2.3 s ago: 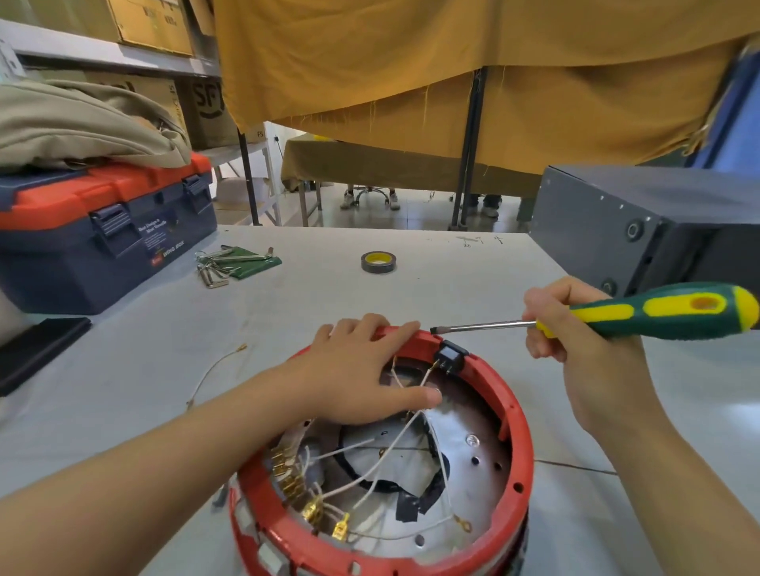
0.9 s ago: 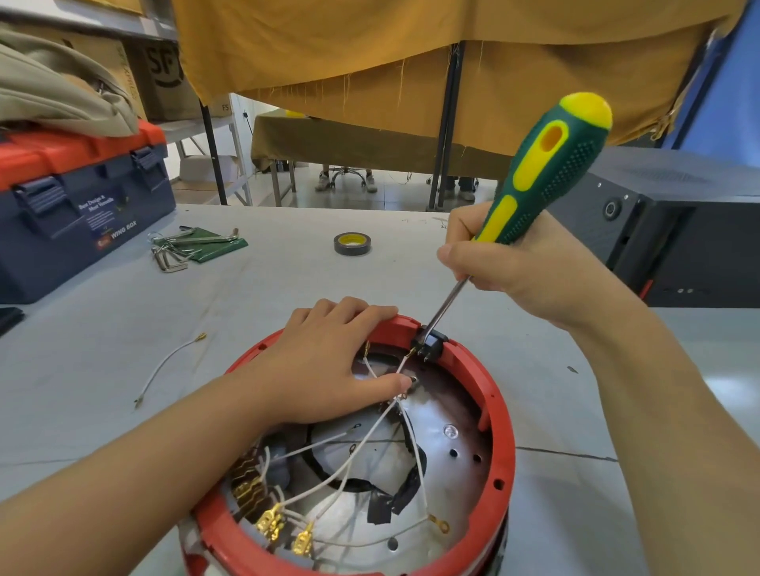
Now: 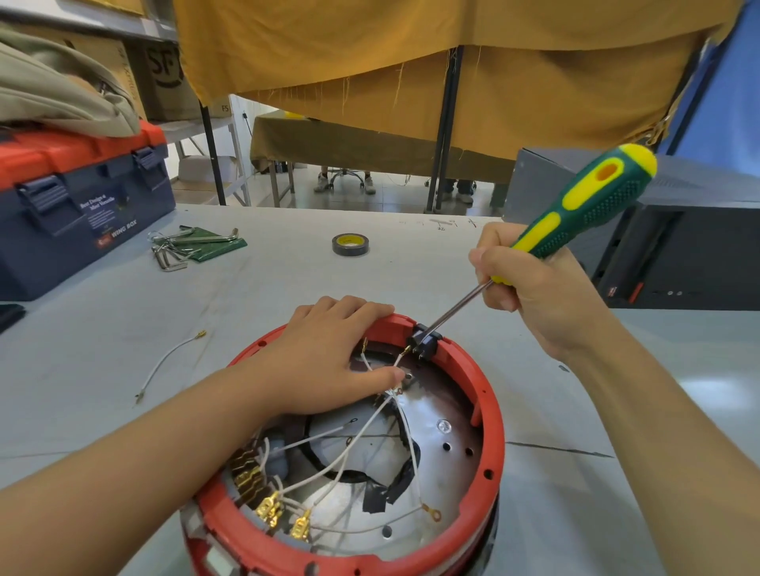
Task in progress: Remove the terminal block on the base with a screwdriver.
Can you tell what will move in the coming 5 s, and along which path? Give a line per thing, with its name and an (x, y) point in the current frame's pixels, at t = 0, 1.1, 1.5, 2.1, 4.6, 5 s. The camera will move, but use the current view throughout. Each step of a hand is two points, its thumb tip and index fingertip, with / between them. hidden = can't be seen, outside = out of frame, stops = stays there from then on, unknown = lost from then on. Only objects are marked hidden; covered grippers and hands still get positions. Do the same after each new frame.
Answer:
green and yellow screwdriver: (540, 235) (564, 275) (587, 281) (598, 284) (488, 334) (484, 336)
short white wire with brass terminals: (400, 359) (400, 361) (400, 382) (401, 379) (180, 341) hidden
left hand: (405, 367)/(401, 304) (407, 372)/(397, 379) (407, 375)/(396, 382) (409, 372)/(395, 380) (162, 341)/(176, 342) (232, 319)/(217, 329)
right hand: (469, 254)/(490, 280) (495, 277)/(516, 300) (522, 273)/(538, 297) (532, 271)/(541, 298) (425, 314)/(421, 320) (434, 315)/(425, 317)

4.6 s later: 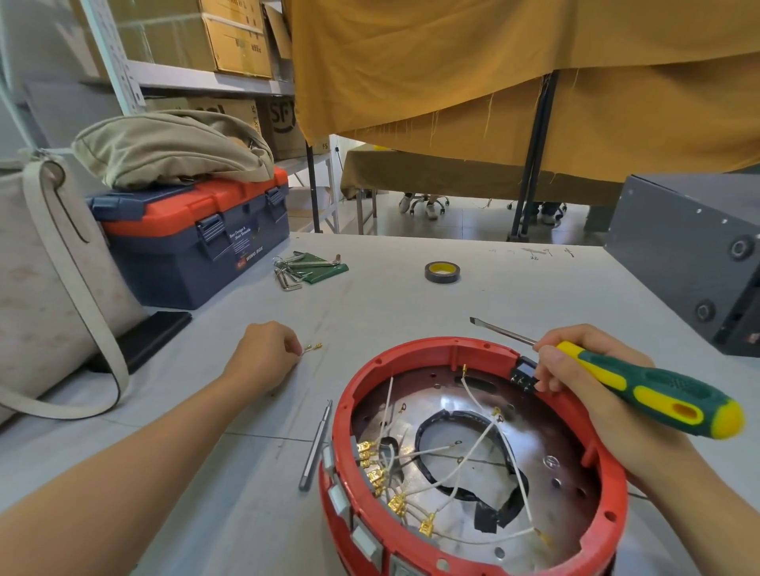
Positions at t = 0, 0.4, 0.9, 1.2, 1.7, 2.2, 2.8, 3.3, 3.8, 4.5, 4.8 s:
green and yellow screwdriver: (606, 374) (602, 376) (593, 372) (622, 384) (656, 387) (606, 353) (660, 332) (674, 314) (690, 334) (697, 343) (688, 338)
round red appliance base: (475, 466) (475, 466) (469, 484) (483, 474) (468, 464) (467, 463) (446, 476) stops
left hand: (288, 350)/(297, 353) (350, 337)/(336, 345) (386, 410)/(371, 364) (387, 390)/(392, 347) (406, 343)/(427, 323) (379, 358)/(391, 342) (419, 345)/(458, 339) (484, 357)/(501, 345) stops
right hand: (537, 349)/(530, 354) (548, 351)/(537, 352) (541, 348)/(536, 357) (565, 351)/(571, 366) (587, 354)/(580, 356) (543, 333)/(535, 328) (597, 305)/(599, 336) (610, 296)/(608, 333) (611, 319)/(604, 346) (602, 335)/(607, 361) (594, 332)/(606, 361)

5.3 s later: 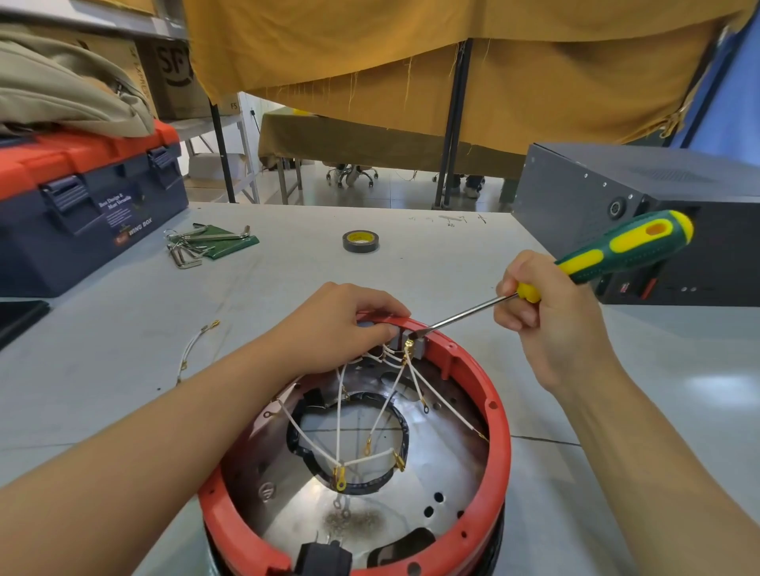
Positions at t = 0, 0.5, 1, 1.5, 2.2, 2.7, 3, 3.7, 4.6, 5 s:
green and yellow screwdriver: (558, 276) (570, 279) (578, 279) (559, 295) (560, 294) (580, 287) (586, 292) (572, 286) stops
round red appliance base: (355, 456) (355, 456) (355, 456) (355, 456) (355, 456) (369, 458) stops
left hand: (396, 324)/(413, 311) (406, 326)/(413, 315) (404, 326)/(413, 315) (404, 325)/(414, 314) (377, 312)/(391, 299) (398, 321)/(419, 312) (401, 320)/(425, 315) (403, 320)/(426, 313) (403, 332)/(414, 326) (415, 345)/(410, 357)
right hand: (508, 274)/(515, 294) (510, 275)/(523, 299) (511, 284)/(521, 302) (516, 287)/(523, 306) (513, 277)/(518, 297) (512, 282)/(520, 307) (510, 285)/(518, 310) (520, 280)/(530, 299) (525, 276)/(536, 299) (526, 278)/(536, 301)

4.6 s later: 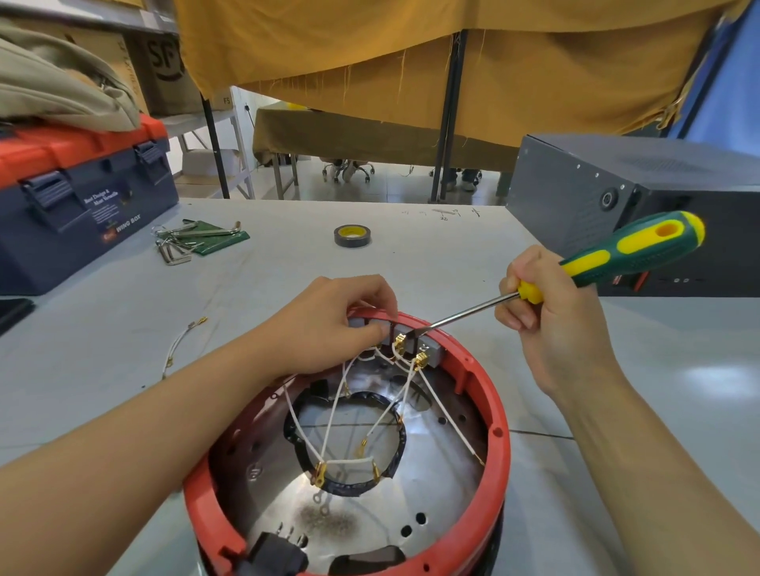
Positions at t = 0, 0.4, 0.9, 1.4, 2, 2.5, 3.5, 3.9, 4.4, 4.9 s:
green and yellow screwdriver: (564, 274) (561, 280) (565, 279) (569, 283) (568, 286) (563, 282) (523, 291) (512, 298) (502, 301) (529, 287)
white wire with brass terminals: hidden hidden hidden (402, 400) (391, 409) (389, 412) (327, 310) (160, 349) (87, 414) (95, 413)
left hand: (389, 326)/(400, 320) (401, 339)/(396, 351) (399, 346)/(396, 352) (414, 393)/(409, 391) (414, 396)/(408, 395) (404, 388)/(412, 398) (323, 278)/(326, 256) (179, 316)/(176, 299) (145, 380)/(126, 372) (269, 315)/(270, 303)
right hand: (511, 267)/(521, 291) (512, 270)/(522, 292) (520, 269)/(530, 290) (519, 273)/(524, 296) (517, 275)/(523, 300) (516, 260)/(519, 300) (487, 262)/(499, 291) (518, 245)/(484, 294) (499, 241)/(474, 293) (505, 249)/(503, 285)

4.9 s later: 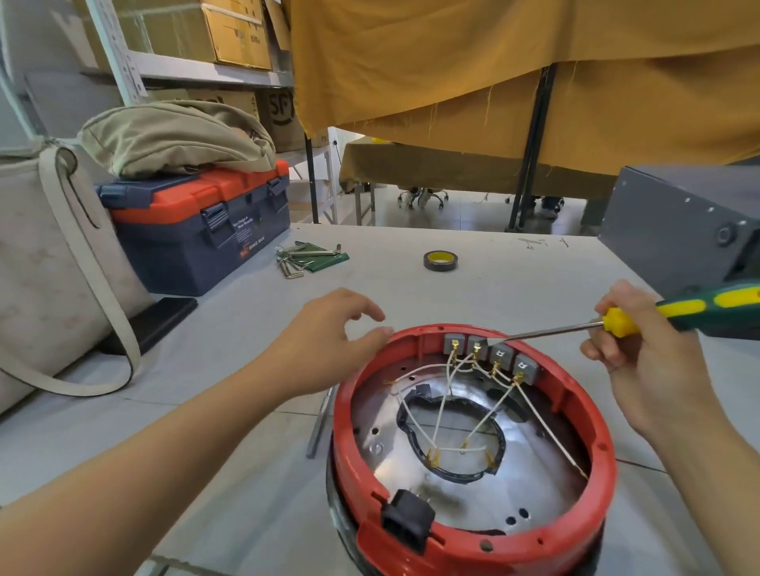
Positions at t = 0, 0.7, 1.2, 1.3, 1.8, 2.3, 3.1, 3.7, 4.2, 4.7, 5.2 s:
green and yellow screwdriver: (635, 317) (680, 304) (695, 292) (693, 290) (631, 250) (659, 265) (697, 290) (654, 310) (674, 316) (669, 313) (606, 330)
white wire with brass terminals: (260, 386) (276, 383) (276, 383) (276, 383) (276, 383) (276, 383) (276, 383) (276, 383) (276, 383) hidden hidden
white wire with brass terminals: hidden hidden hidden hidden hidden hidden (456, 400) (451, 397) (448, 395) (453, 359) (379, 349)
left hand: (391, 323)/(388, 314) (500, 399)/(502, 325) (510, 387)/(520, 336) (510, 386)/(521, 338) (509, 385)/(519, 336) (503, 377)/(505, 356) (504, 380)/(498, 383) (500, 377)/(496, 382) (496, 374)/(491, 381) (472, 314)/(470, 322) (380, 300)/(392, 295)
right hand: (609, 281)/(609, 313) (634, 270)/(649, 313) (635, 266)/(657, 307) (635, 266)/(657, 306) (559, 255)/(595, 281) (612, 258)/(652, 275) (639, 269)/(657, 306) (609, 293)/(645, 327) (646, 282)/(644, 309) (644, 273)/(621, 294) (570, 311)/(548, 308)

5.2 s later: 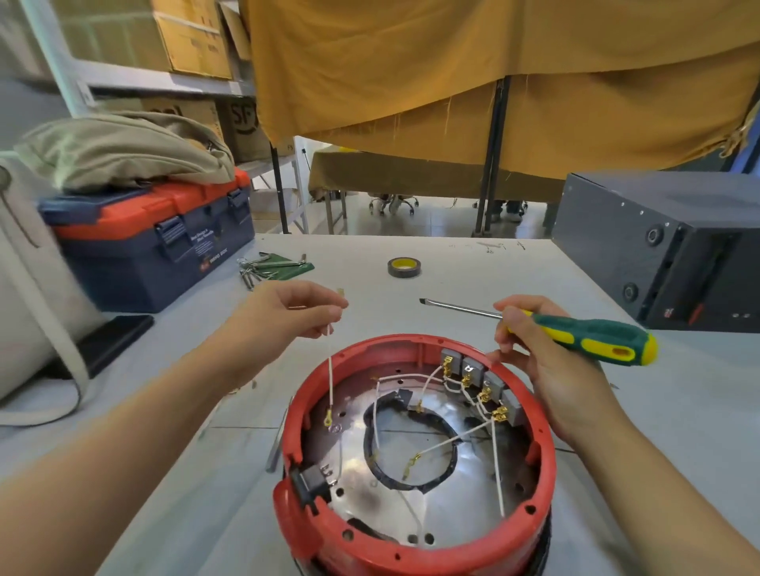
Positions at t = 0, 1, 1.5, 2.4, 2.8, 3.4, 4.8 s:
green and yellow screwdriver: (544, 329) (534, 336) (538, 338) (571, 326) (624, 301) (581, 267) (606, 288)
round red appliance base: (417, 463) (417, 463) (417, 463) (406, 432) (402, 445) stops
white wire with brass terminals: (330, 359) (195, 425) (202, 417) (216, 401) stops
left hand: (337, 309)/(348, 304) (229, 389)/(226, 382) (304, 342)/(302, 339) (461, 385)/(446, 315) (472, 373)/(465, 334) stops
right hand: (510, 313)/(494, 310) (495, 315)/(482, 318) (492, 314)/(484, 325) (524, 299)/(517, 315) (570, 279)/(592, 315) (529, 262)/(549, 303) (560, 278)/(577, 315)

